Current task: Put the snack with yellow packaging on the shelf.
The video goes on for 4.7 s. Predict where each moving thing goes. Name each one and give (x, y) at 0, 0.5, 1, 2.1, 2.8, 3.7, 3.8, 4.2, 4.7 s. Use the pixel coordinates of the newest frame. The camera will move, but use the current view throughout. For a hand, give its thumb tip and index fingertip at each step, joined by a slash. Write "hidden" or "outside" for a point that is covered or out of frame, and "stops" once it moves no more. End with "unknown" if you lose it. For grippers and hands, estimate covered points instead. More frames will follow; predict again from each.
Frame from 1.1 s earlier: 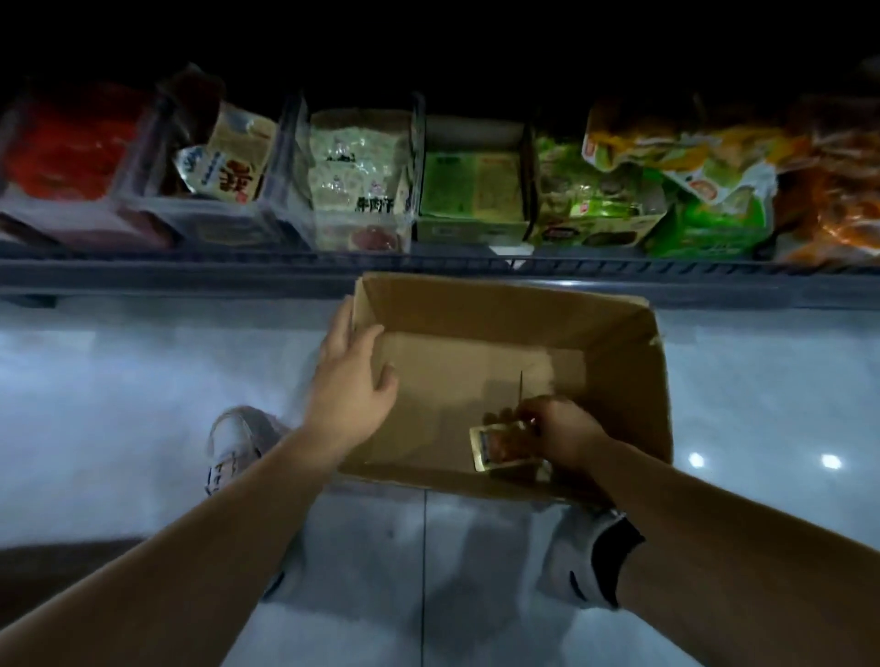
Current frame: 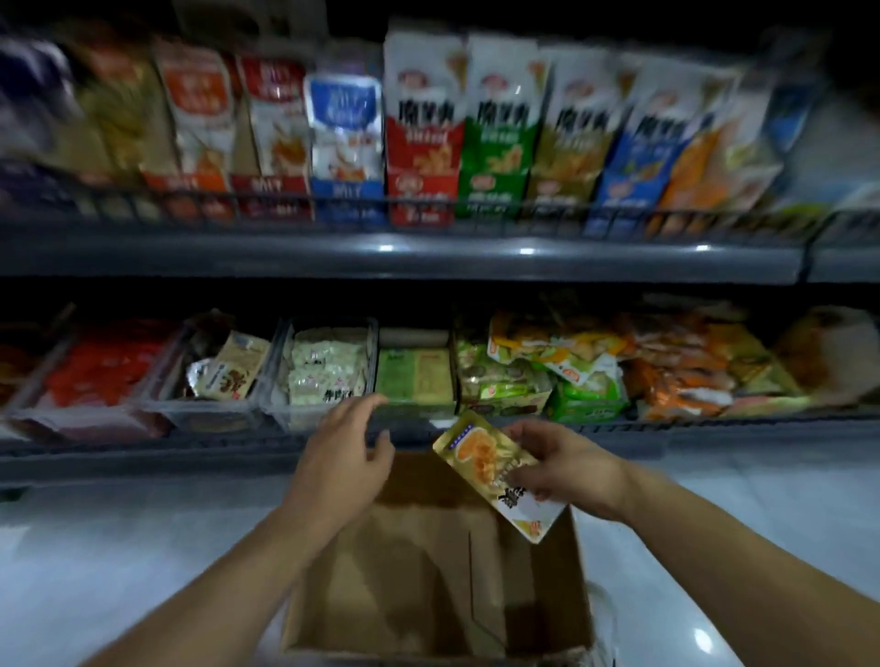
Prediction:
yellow and white snack packet: (498, 476) (659, 190) (642, 59) (601, 100) (611, 82) (587, 94) (592, 89) stops
left hand: (387, 432)/(385, 392) (511, 205)/(520, 138) (509, 235)/(515, 170) (506, 221)/(520, 139) (510, 231)/(530, 149) (534, 213)/(551, 146) (539, 214)/(553, 146) (533, 217)/(551, 149) (549, 229)/(576, 156)
right hand: (512, 485)/(499, 452) (683, 177)/(693, 165) (666, 35)/(681, 1) (634, 54)/(630, 27) (619, 51)/(643, 12) (601, 81)/(600, 56) (609, 75)/(606, 53) (613, 80)/(610, 56) (610, 77)/(612, 49)

